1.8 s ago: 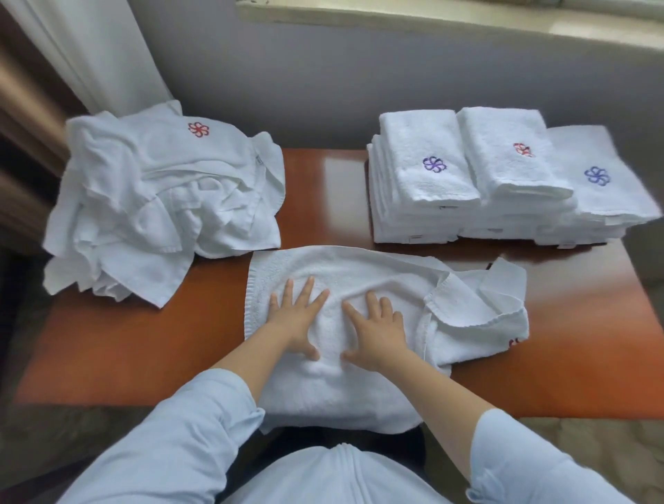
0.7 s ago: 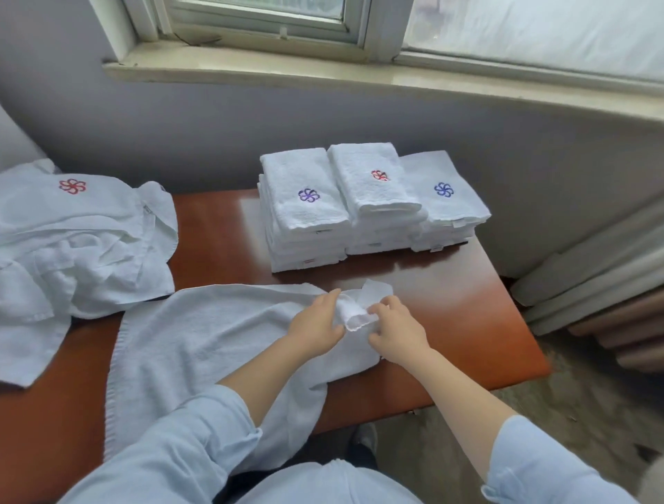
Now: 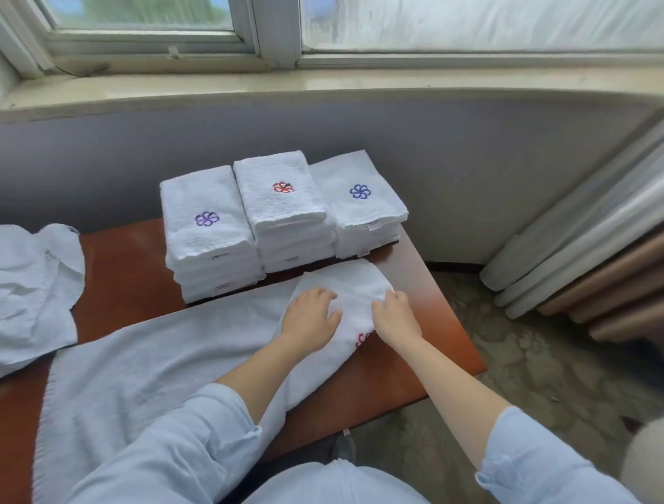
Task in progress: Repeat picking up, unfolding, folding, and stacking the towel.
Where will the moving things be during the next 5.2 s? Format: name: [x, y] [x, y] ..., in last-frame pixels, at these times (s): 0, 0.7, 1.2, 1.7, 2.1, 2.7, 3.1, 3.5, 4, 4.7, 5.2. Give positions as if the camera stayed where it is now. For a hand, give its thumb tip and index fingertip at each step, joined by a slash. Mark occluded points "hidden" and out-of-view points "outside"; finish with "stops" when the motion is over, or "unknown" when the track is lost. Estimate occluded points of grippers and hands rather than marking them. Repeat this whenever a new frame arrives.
white towel with red flower: [218, 353] [230, 371] [226, 367] [241, 387] [232, 395] [263, 366] [266, 364] [271, 362] [287, 346] [291, 379] [278, 382]
left hand: [337, 306]/[333, 292] [304, 329]/[303, 314] [348, 349]/[347, 352] [385, 413]/[385, 399] [349, 400]/[351, 376] [314, 296]/[312, 280] [305, 293]/[303, 276] [313, 288]/[303, 284] [306, 251]/[297, 252] [337, 308]/[330, 303] [341, 353]/[347, 309]
right hand: [379, 302]/[384, 299] [342, 334]/[337, 291] [365, 331]/[353, 332] [428, 416]/[417, 416] [395, 403]/[385, 389] [361, 291]/[352, 274] [354, 277]/[336, 265] [361, 281]/[357, 275] [359, 237]/[354, 236] [383, 286]/[375, 289] [380, 344]/[371, 326]

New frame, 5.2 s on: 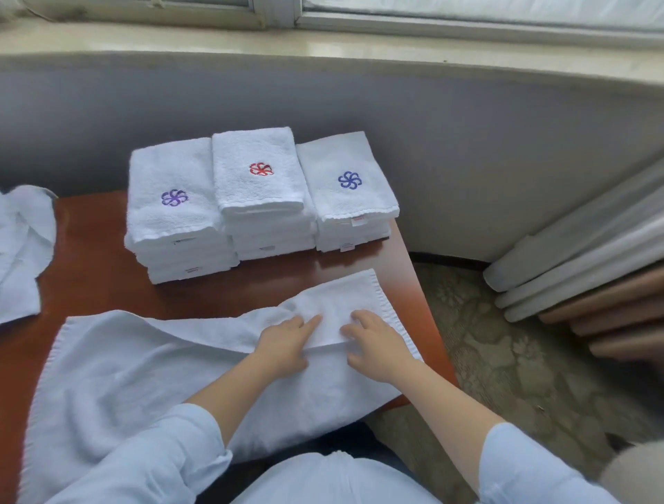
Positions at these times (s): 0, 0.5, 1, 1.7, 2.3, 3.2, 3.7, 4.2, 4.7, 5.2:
white towel with red flower: [233, 379] [252, 365] [257, 369] [261, 363] [223, 369] [213, 354] [219, 358] [233, 361] [237, 358] [233, 363]
left hand: [306, 354]/[320, 309] [323, 329]/[345, 292] [324, 331]/[334, 303] [133, 351]/[130, 322] [106, 359]/[88, 320] [27, 322]/[38, 314] [117, 351]/[129, 328] [145, 347]/[164, 324] [137, 331]/[145, 333] [195, 333]/[204, 330]
right hand: [347, 351]/[342, 329] [371, 346]/[365, 316] [355, 315]/[349, 299] [169, 332]/[163, 299] [132, 316]/[123, 310] [92, 352]/[85, 346] [165, 340]/[158, 335] [237, 332]/[229, 312] [253, 320]/[239, 315] [270, 323]/[262, 318]

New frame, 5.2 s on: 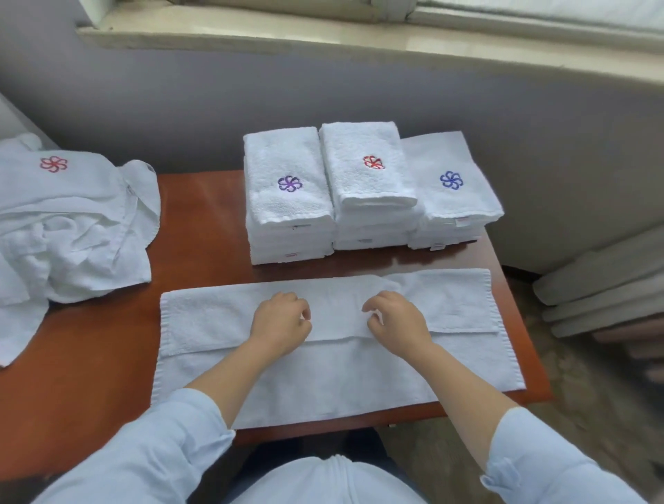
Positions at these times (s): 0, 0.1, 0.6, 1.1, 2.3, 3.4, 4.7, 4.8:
white towel with red flower: [337, 348] [339, 349] [339, 346] [353, 339] [348, 343] [349, 348] [329, 354] [333, 344]
left hand: [301, 316]/[306, 314] [327, 311]/[334, 303] [376, 285]/[386, 264] [364, 276]/[371, 250] [408, 338]/[396, 295] [210, 438]/[194, 374] [159, 362]/[158, 369] [158, 349]/[158, 356]
right hand: [376, 314]/[365, 308] [393, 313]/[383, 306] [429, 286]/[413, 265] [446, 267]/[430, 254] [433, 341]/[416, 305] [257, 427]/[245, 381] [258, 403]/[271, 389] [268, 367]/[272, 362]

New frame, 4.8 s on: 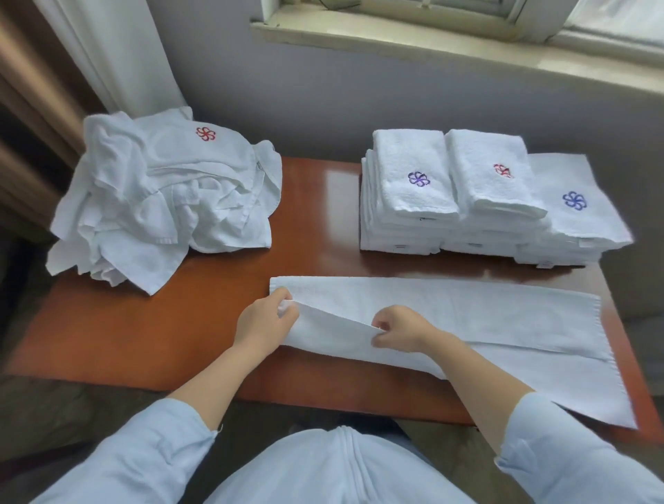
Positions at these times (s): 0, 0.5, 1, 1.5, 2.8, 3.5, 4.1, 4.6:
white towel with red flower: [451, 333] [444, 311] [442, 316] [429, 317] [459, 315] [446, 315] [452, 319] [453, 319]
left hand: [286, 305]/[286, 311] [281, 285]/[281, 282] [343, 302]/[351, 291] [429, 339]/[438, 330] [519, 300]/[513, 292] [502, 330]/[513, 313] [385, 324]/[399, 296] [298, 315]/[302, 284]
right hand: [376, 343]/[384, 339] [379, 288]/[373, 291] [404, 300]/[404, 281] [488, 363]/[498, 341] [600, 305]/[585, 303] [551, 339]/[534, 303] [448, 324]/[433, 296] [342, 318]/[345, 294]

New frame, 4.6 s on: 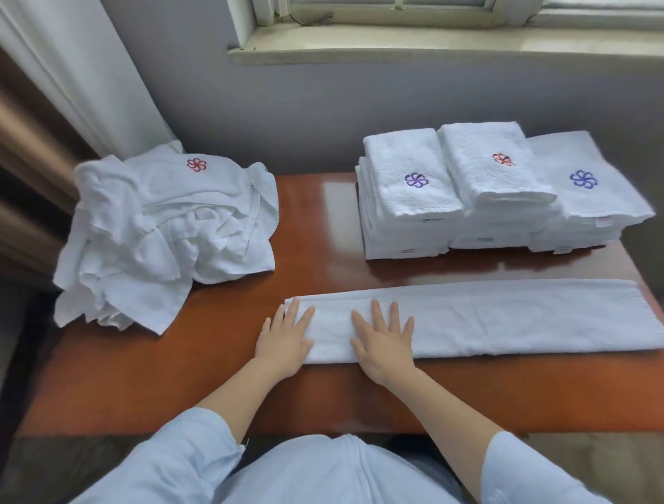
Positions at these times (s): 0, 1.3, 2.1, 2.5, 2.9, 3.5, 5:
white towel with red flower: [472, 322] [486, 317] [529, 315] [529, 316] [526, 315] [516, 320] [545, 325]
left hand: [309, 336]/[310, 304] [408, 277]/[408, 277] [458, 305]/[461, 293] [479, 327]/[468, 290] [489, 344]/[473, 289] [451, 349]/[464, 301] [617, 296]/[624, 290]
right hand: [355, 335]/[355, 309] [410, 316]/[393, 290] [507, 305]/[507, 309] [505, 301]/[513, 305] [518, 298]/[513, 287] [508, 347]/[504, 312] [626, 329]/[639, 309]

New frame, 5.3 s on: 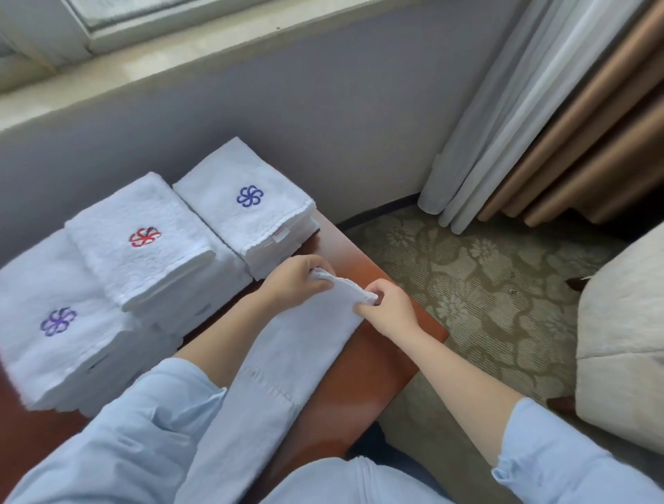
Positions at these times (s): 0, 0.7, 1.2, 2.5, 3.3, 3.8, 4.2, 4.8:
white towel with red flower: [275, 374] outside outside [224, 481] outside outside outside [263, 454]
left hand: [333, 282]/[332, 280] [168, 410]/[172, 411] outside [159, 503]/[172, 445] [162, 494]/[138, 449] outside outside [221, 475]/[195, 427]
right hand: [359, 307]/[364, 302] [219, 435]/[235, 429] outside [227, 500]/[246, 442] [246, 498]/[240, 487] [247, 496]/[231, 470] outside/[242, 482] [290, 448]/[264, 407]

